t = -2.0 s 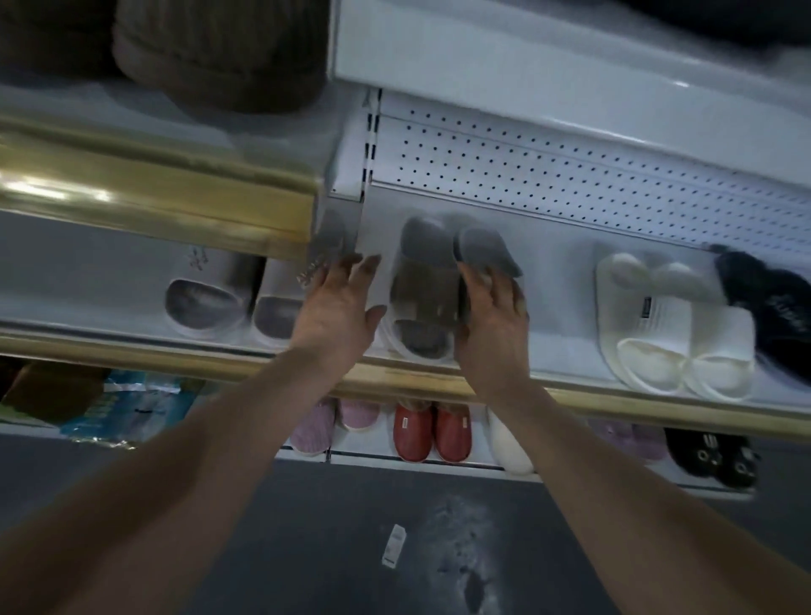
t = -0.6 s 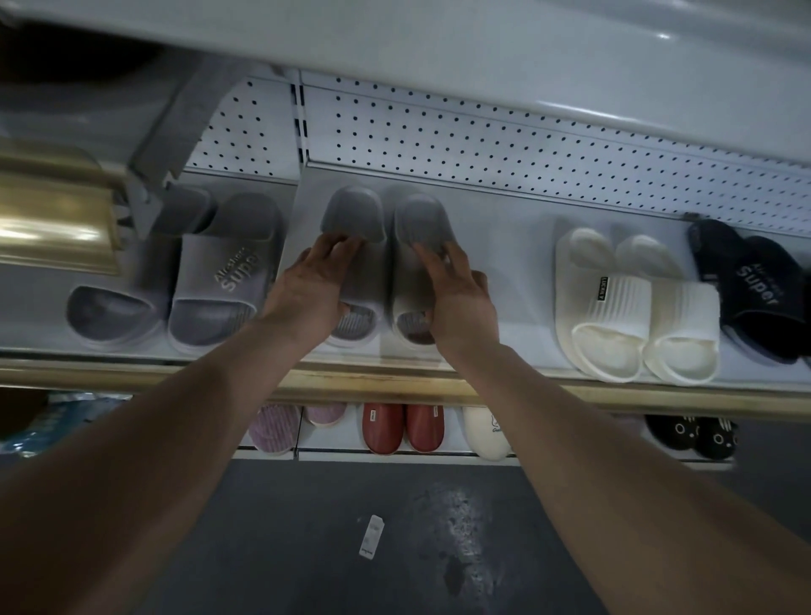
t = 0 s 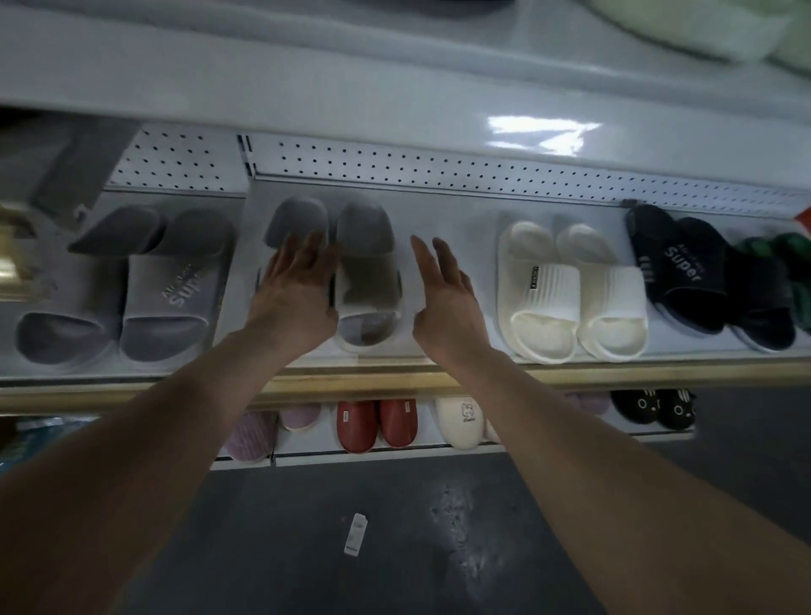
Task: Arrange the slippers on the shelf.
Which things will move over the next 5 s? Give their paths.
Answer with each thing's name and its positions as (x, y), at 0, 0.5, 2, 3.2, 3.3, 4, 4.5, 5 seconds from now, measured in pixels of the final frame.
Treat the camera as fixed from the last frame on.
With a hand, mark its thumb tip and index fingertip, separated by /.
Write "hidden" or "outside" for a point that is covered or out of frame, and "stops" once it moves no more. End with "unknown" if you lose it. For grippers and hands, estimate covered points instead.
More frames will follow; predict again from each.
cream ribbed slide: (539, 292) (539, 292) (482, 278) (460, 280) stops
cream ribbed slide: (607, 293) (607, 293) (545, 278) (539, 280) stops
black Super slide: (678, 269) (678, 269) (678, 269) (678, 269) (678, 269) (685, 277) (690, 287) (687, 286)
black Super slide: (748, 285) (748, 285) (748, 285) (748, 285) (748, 285) (739, 285) (735, 290) (729, 285)
left hand: (324, 309)/(332, 238) (518, 326)/(532, 250) (485, 305)/(492, 243) (618, 298)/(618, 253) (654, 294)/(652, 248) (706, 306)/(721, 243) (698, 305)/(707, 244) (689, 309)/(703, 249)
right hand: (424, 311)/(419, 237) (617, 335)/(609, 259) (570, 303)/(559, 250) (672, 319)/(671, 254) (697, 320)/(694, 259) (769, 321)/(769, 267) (753, 312)/(772, 252) (745, 306)/(758, 248)

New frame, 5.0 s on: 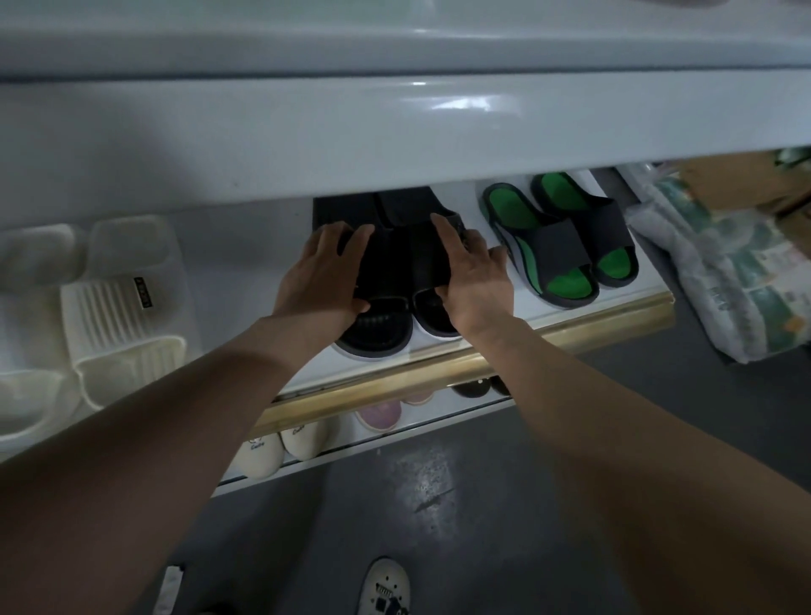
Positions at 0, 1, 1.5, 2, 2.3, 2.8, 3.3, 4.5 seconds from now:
cream ribbed slide: (28, 336) (28, 336) (28, 336) (28, 336) (28, 336) (28, 336) (28, 336) (93, 320)
cream ribbed slide: (124, 314) (124, 314) (124, 314) (124, 314) (124, 314) (124, 314) (124, 314) (170, 310)
black Super slide: (364, 275) (365, 254) (365, 254) (365, 254) (365, 254) (350, 261) (357, 269) (357, 269)
black Super slide: (428, 261) (450, 240) (450, 240) (450, 240) (450, 240) (422, 252) stops
black and green slide: (542, 246) (538, 245) (540, 243) (534, 231) stops
left hand: (365, 306)/(365, 226) (554, 275)/(547, 215) (543, 264)/(548, 208) (519, 274)/(521, 222) (501, 274)/(507, 226) (386, 309)/(404, 256) (97, 378)/(81, 288) (64, 362)/(52, 271)
right hand: (451, 284)/(441, 211) (604, 251)/(602, 218) (609, 261)/(602, 222) (593, 289)/(589, 232) (574, 290)/(564, 240) (447, 293)/(428, 240) (190, 360)/(156, 284) (219, 338)/(182, 267)

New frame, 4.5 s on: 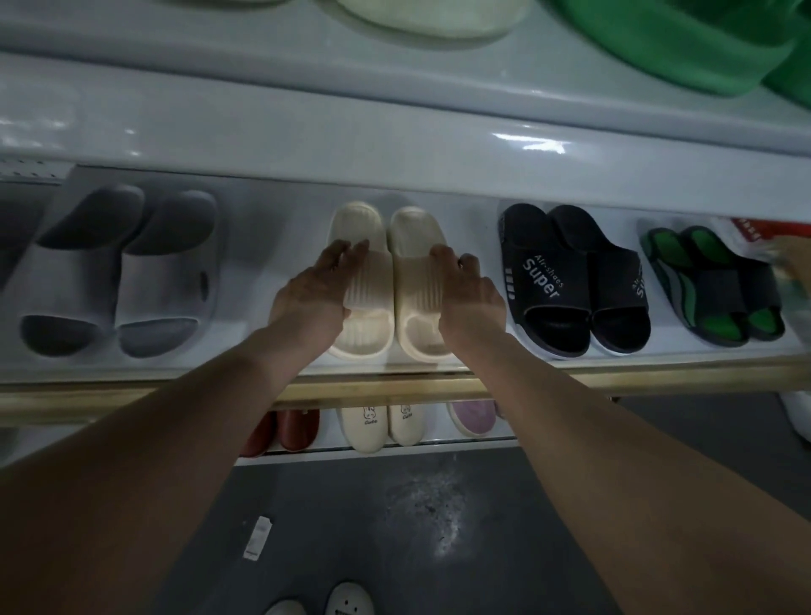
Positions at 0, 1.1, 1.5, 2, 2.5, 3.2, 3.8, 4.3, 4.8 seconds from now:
plain gray slide: (76, 273) (42, 274) (72, 272) (129, 276) stops
plain gray slide: (167, 275) (125, 275) (158, 272) (209, 278) (203, 277) (212, 275) stops
cream ribbed slide: (422, 284) (398, 287) (398, 287) (398, 287) (398, 287) (418, 279) (435, 279) (440, 283) (440, 283)
left hand: (342, 308)/(361, 237) (81, 324)/(61, 233) (78, 314)/(97, 243) (131, 315)/(150, 247) (125, 318)/(149, 246) (304, 292)/(327, 238) (327, 298)/(352, 249) (125, 305)/(143, 258) outside
right hand: (456, 313)/(442, 252) (175, 319)/(137, 240) (203, 312)/(175, 252) (256, 312)/(228, 254) (255, 312)/(225, 251) (372, 311)/(377, 245) (398, 309)/(398, 241) (210, 307)/(199, 230) outside

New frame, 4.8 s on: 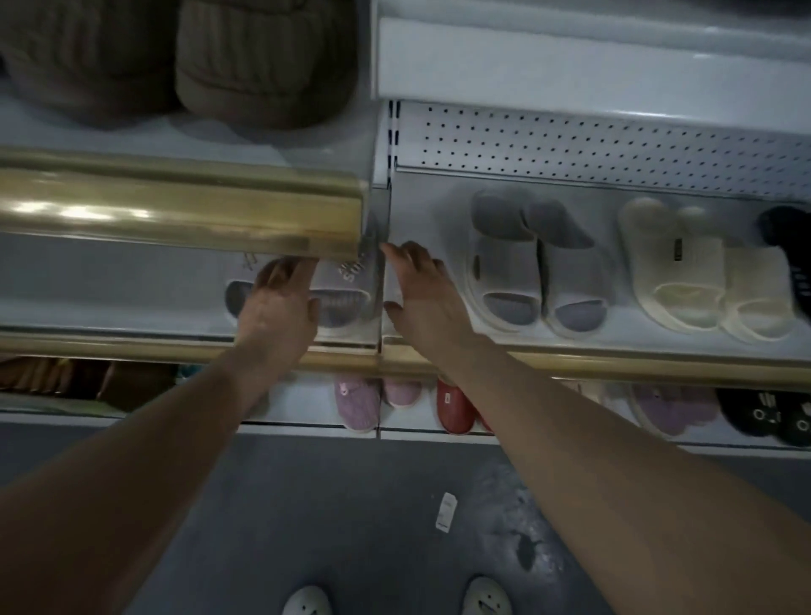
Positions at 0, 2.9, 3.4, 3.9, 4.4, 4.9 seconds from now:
cream ribbed slide: (674, 266) (674, 266) (674, 266) (674, 266) (674, 266) (688, 280)
cream ribbed slide: (748, 278) (748, 278) (748, 278) (748, 278) (748, 278) (768, 287)
gray Super slide: (253, 281) (376, 241) (408, 251) stops
gray Super slide: (340, 279) (437, 263) (469, 266) (460, 263) stops
left hand: (311, 305)/(313, 259) (382, 248)/(383, 196) (414, 274)/(415, 211) (534, 261)/(544, 237) (705, 285)/(718, 235) (703, 290)/(709, 230)
right hand: (390, 300)/(388, 243) (459, 279)/(446, 218) (497, 285)/(481, 221) (615, 297)/(619, 226) (780, 308)/(755, 239) (773, 303)/(766, 236)

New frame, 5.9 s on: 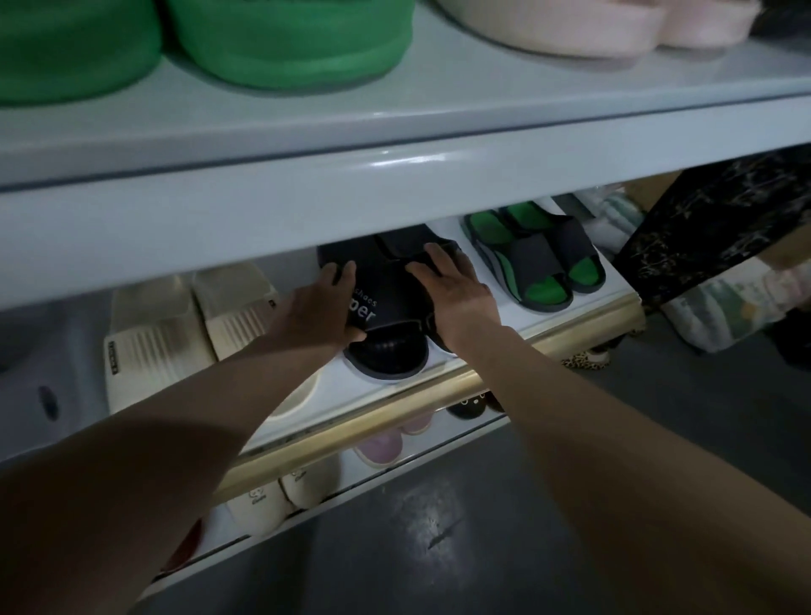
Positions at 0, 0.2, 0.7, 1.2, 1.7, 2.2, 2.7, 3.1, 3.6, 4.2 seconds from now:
plain gray slide: (28, 393) (28, 393) (28, 393) (28, 393) (28, 393) (28, 393) (8, 398) (43, 389) (56, 385) (56, 385)
cream ribbed slide: (155, 349) (155, 349) (155, 349) (173, 359) (179, 346) stops
cream ribbed slide: (250, 330) (250, 330) (250, 330) (258, 341) (262, 333) (275, 328) stops
black Super slide: (376, 308) (395, 304) (381, 297) stops
black Super slide: (437, 281) (447, 276) (444, 262) stops
left hand: (362, 335)/(350, 258) (381, 331)/(368, 258) (320, 341)/(297, 260) (186, 386)/(182, 301) (186, 391)/(177, 295) (5, 469)/outside outside outside outside outside
right hand: (431, 314)/(411, 263) (448, 298)/(425, 258) (370, 297)/(362, 244) (284, 363)/(253, 294) (306, 356)/(264, 285) (103, 429)/(58, 350) outside (20, 442)/outside outside outside

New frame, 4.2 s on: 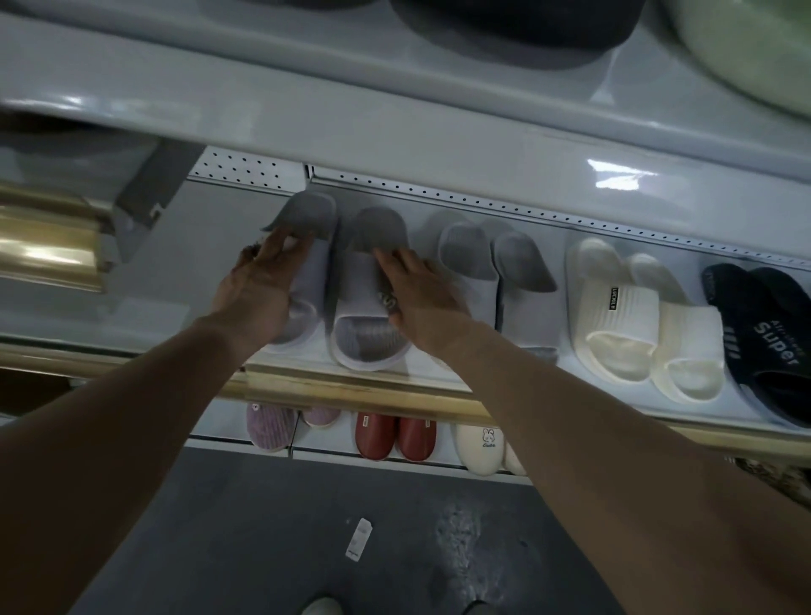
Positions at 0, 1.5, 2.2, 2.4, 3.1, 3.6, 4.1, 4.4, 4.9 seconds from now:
gray Super slide: (291, 269) (292, 290) (279, 271) (284, 268) (292, 273) hidden hidden hidden hidden
pink corduroy slipper: (271, 425) (271, 425) (271, 425) (271, 425) (271, 425) (271, 425) (265, 421) (272, 410) (277, 404)
pink corduroy slipper: (321, 415) (321, 415) (321, 415) (321, 415) (321, 415) (321, 415) (306, 400) (311, 395) (316, 396)
left hand: (300, 304)/(311, 228) (383, 442)/(392, 416) (254, 355)/(308, 320) (260, 352)/(310, 320) (326, 486)/(340, 459) (299, 408)/(303, 384) (282, 408)/(265, 376) (281, 398)/(272, 367) (289, 391)/(291, 358)
right hand: (392, 301)/(378, 244) (458, 455)/(442, 413) (366, 381)/(347, 344) (362, 377)/(345, 337) (394, 483)/(383, 450) (342, 410)/(336, 386) (308, 400)/(316, 373) (313, 407)/(336, 372) (313, 400)/(342, 367)

